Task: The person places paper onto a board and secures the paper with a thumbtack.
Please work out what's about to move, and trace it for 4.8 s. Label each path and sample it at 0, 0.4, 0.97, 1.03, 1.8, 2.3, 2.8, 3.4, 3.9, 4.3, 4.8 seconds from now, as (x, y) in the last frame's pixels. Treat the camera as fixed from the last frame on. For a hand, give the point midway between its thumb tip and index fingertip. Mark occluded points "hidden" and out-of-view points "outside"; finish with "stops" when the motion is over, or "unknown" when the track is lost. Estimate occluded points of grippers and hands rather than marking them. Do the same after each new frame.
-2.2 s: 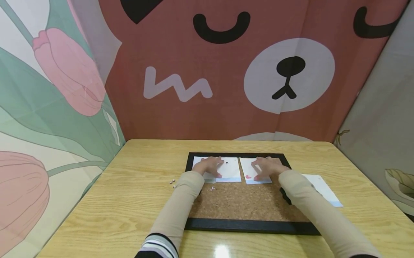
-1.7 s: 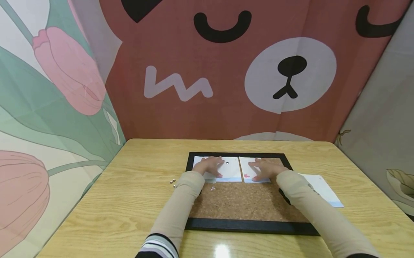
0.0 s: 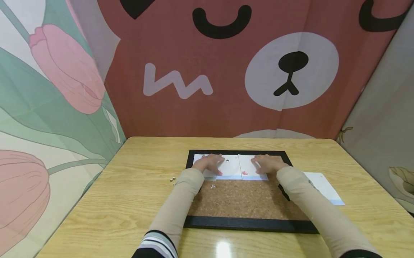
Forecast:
left hand: (226, 166) (237, 164) (243, 169) (244, 168) (234, 169) (227, 166) (210, 162) (194, 165) (180, 175) (177, 185) (176, 185)

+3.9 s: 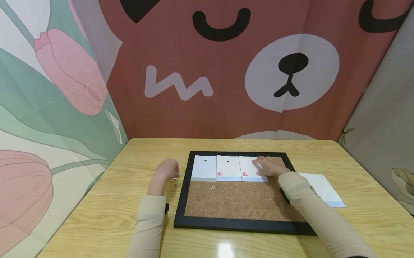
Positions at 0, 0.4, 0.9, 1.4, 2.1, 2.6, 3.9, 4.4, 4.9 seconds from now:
metal thumbtack: (175, 185) hidden hidden hidden hidden hidden hidden (228, 162) (235, 162)
left hand: (180, 176) (177, 186) (176, 185) (175, 184) (189, 172) (201, 164) (222, 165) (229, 165) (236, 164)

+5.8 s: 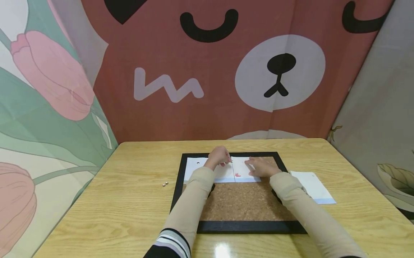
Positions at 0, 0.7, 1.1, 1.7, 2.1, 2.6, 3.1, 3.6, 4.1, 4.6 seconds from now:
metal thumbtack: (232, 162) (238, 162) (240, 162) stops
left hand: (232, 162) (239, 162) (241, 163) (243, 163) (243, 164) (243, 164) (242, 164) (241, 163) (239, 164) (238, 163)

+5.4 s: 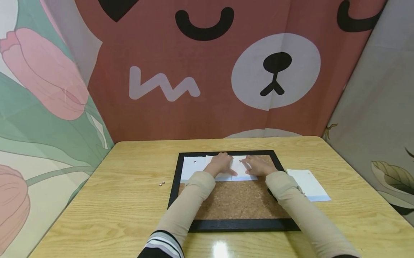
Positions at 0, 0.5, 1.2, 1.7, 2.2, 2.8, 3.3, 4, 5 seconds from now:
right hand: (245, 167) (245, 167) (266, 162) (272, 164) (283, 167) (299, 174) (309, 181) (310, 183) unknown

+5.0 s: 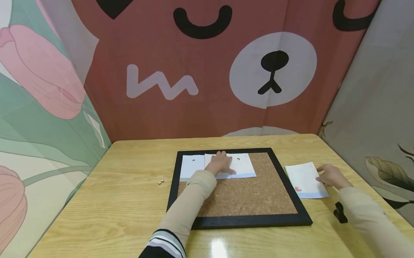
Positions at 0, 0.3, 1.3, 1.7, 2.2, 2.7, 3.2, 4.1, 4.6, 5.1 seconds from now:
white note paper with red motif: (308, 180) (309, 179) (307, 172) (298, 173) (289, 174) (279, 176) (267, 176) (251, 178) (245, 181) (240, 181)
left hand: (236, 166) (236, 166) (235, 167) (235, 169) (234, 171) (232, 174) (231, 175) (223, 171) (217, 173) (207, 173)

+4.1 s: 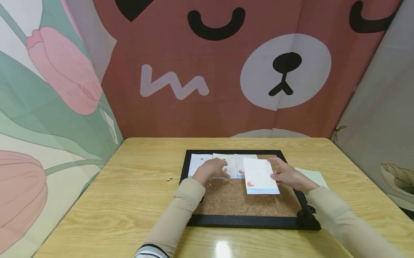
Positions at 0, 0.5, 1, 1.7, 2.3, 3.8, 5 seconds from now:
white note paper with red motif: (260, 176) (253, 177) (249, 179) (244, 181) (236, 183) (218, 187) (205, 188)
left hand: (231, 171) (225, 173) (215, 172) (205, 174) (196, 179) (186, 186) (186, 187)
right hand: (270, 167) (263, 168) (259, 169) (253, 171) (246, 173) (229, 176) (216, 179)

